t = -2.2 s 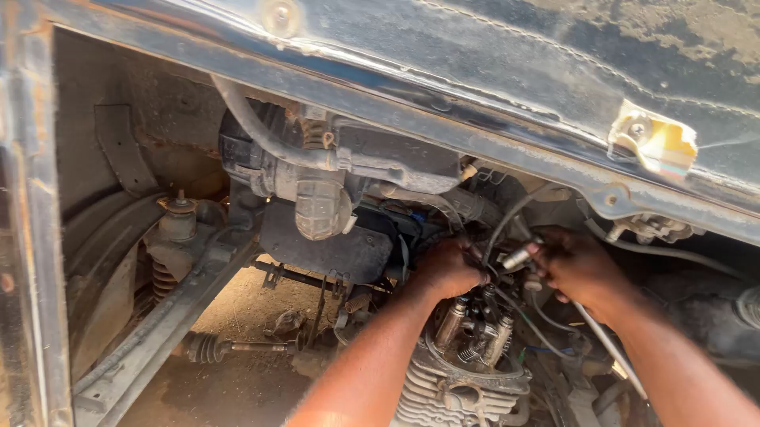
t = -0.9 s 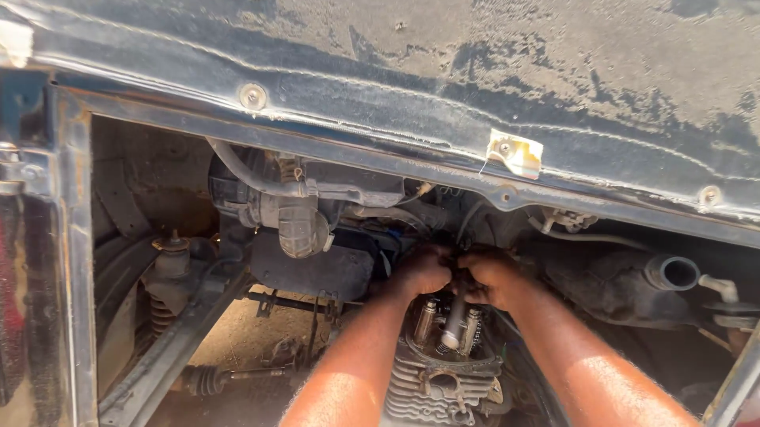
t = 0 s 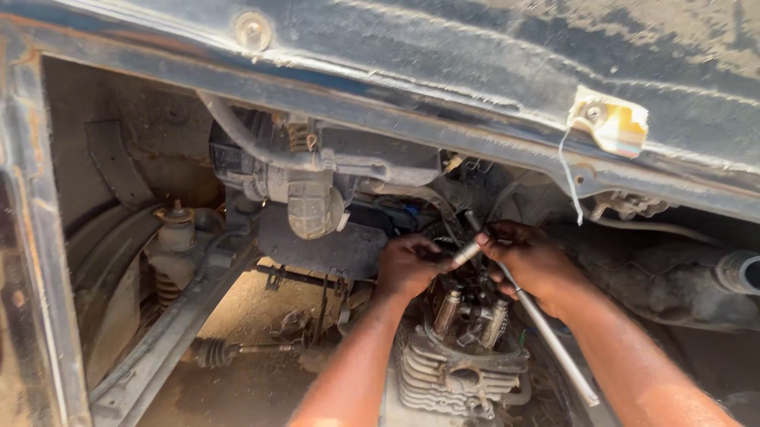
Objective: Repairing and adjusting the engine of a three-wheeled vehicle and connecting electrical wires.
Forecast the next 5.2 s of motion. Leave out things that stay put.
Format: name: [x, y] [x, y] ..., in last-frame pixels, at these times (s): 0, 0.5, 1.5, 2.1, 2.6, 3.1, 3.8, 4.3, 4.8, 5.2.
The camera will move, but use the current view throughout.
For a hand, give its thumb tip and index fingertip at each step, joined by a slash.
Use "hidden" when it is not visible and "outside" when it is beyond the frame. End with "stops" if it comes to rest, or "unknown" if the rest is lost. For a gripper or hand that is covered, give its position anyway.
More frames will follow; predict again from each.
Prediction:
grey-handled screwdriver: hidden hidden hidden hidden outside outside [404, 382] [491, 259] [477, 259] [480, 254]
long offset ring spanner: hidden hidden outside outside outside hidden hidden outside [584, 276] [523, 248]
left hand: [451, 264]/[436, 255] [334, 386]/[337, 368] [339, 384]/[340, 373] outside outside outside [401, 383]/[409, 348] [503, 258]/[492, 243] [491, 253]/[478, 242] [493, 254]/[483, 240]
right hand: [477, 238]/[475, 248] outside outside outside outside unknown

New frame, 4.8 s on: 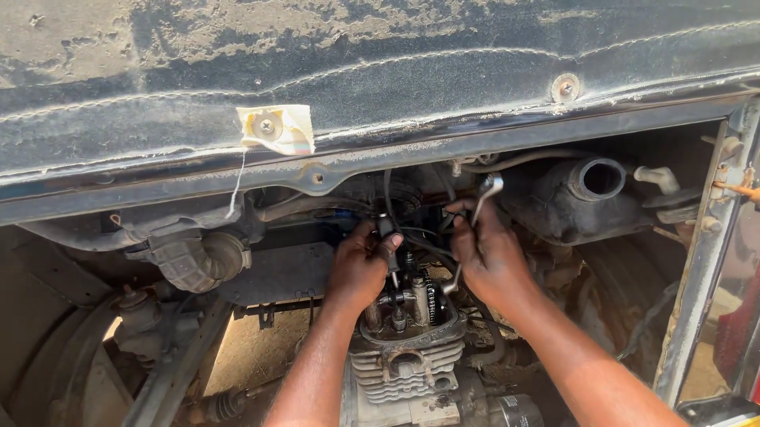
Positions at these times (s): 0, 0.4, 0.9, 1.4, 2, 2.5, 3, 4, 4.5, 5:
grey-handled screwdriver: [389, 247] [390, 242] [389, 242] [389, 245] [388, 242] [388, 236] [381, 234] [376, 237] stops
long offset ring spanner: [470, 235] [432, 219] [431, 235] [440, 235] [438, 238] [449, 333] [450, 239] [466, 294] [409, 231] [429, 250]
left hand: [398, 238]/[388, 229] [399, 238]/[391, 226] [401, 241]/[384, 211] [399, 241]/[396, 214] [398, 240]/[394, 213] [397, 235]/[393, 208] [391, 232]/[384, 204] [384, 234]/[378, 206] stops
right hand: [463, 227]/[455, 209] [427, 203]/[418, 193] [422, 222]/[413, 219] [436, 215]/[426, 214] [430, 240]/[418, 237] [443, 384]/[437, 373] [443, 218]/[432, 220] [470, 282]/[451, 280] [398, 208]/[388, 218] [423, 237]/[411, 243]

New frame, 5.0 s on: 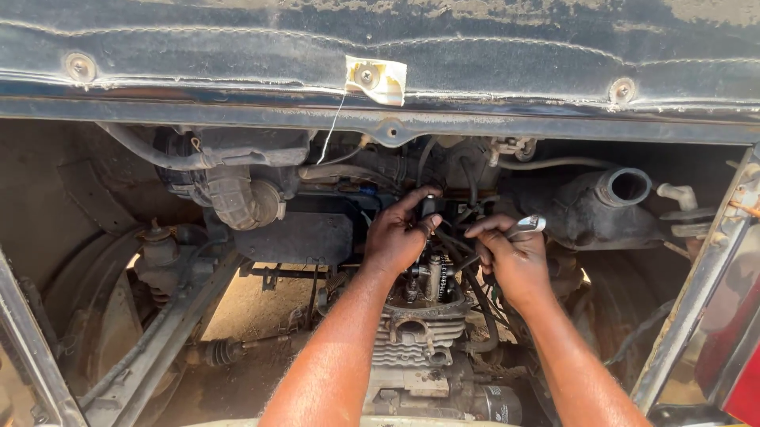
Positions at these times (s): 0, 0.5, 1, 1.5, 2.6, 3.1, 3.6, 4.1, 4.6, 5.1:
long offset ring spanner: [493, 246] [488, 238] [487, 256] [494, 262] [466, 220] [471, 249] [476, 321] [480, 338] [482, 223] [484, 264]
right hand: [482, 232]/[469, 235] [469, 222]/[469, 217] [541, 204]/[527, 246] [545, 242]/[527, 277] [498, 153]/[500, 175] [514, 195]/[516, 229] [490, 384]/[491, 374] [454, 320]/[462, 313] [476, 202]/[470, 232] [456, 256]/[463, 274]

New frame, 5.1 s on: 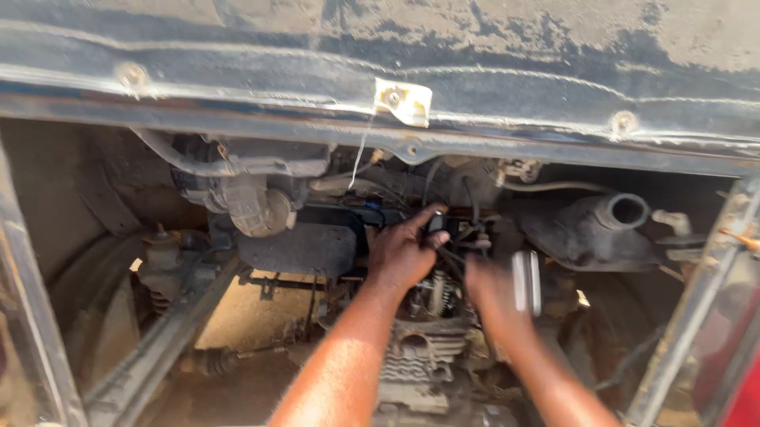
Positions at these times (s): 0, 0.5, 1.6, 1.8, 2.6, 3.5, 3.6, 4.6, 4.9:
long offset ring spanner: [499, 287] [504, 262] [523, 298] [499, 252] [480, 235] hidden hidden outside outside
left hand: [449, 233]/[444, 205] [448, 232]/[446, 203] [446, 231]/[443, 202] [446, 231]/[442, 202] [444, 229]/[440, 200] [419, 273]/[407, 227] [388, 327]/[380, 285] [329, 390]/[316, 388] [331, 389]/[320, 385]
right hand: [470, 277]/[476, 296] [506, 231]/[502, 263] [514, 274]/[504, 300] [496, 219]/[493, 249] [464, 198]/[464, 212] [498, 419]/outside outside outside outside

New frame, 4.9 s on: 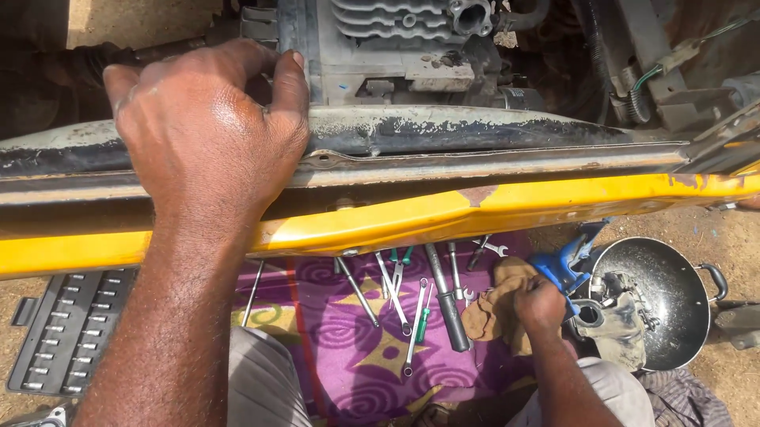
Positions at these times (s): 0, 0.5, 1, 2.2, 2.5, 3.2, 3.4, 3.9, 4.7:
short steel spanner: [468, 297] [467, 296] [466, 296] hidden hidden outside outside outside outside
left hand: [289, 63]/[265, 62] [286, 57]/[260, 57] [282, 61]/[256, 60] [292, 11]/outside outside [289, 7]/outside [292, 18]/[294, 6] [289, 15]/[278, 6] [289, 16]/[276, 19]
right hand: [522, 291]/[531, 285] [460, 301]/[472, 295] [460, 301]/[471, 293] unknown

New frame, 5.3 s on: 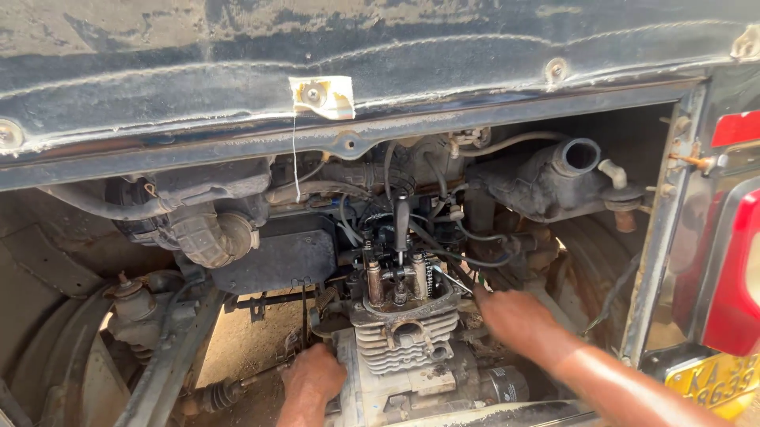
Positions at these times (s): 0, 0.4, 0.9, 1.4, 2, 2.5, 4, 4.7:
short steel spanner: [460, 285] [478, 277] [441, 238] [436, 231] [444, 229] hidden [454, 247] hidden
right hand: [494, 313]/[494, 304] [484, 275]/[493, 272] [441, 208]/[436, 193] [424, 223]/[429, 221] [435, 201]/[432, 203] [418, 243]/[418, 247] [438, 259]/[437, 259] [413, 226]/[414, 235]

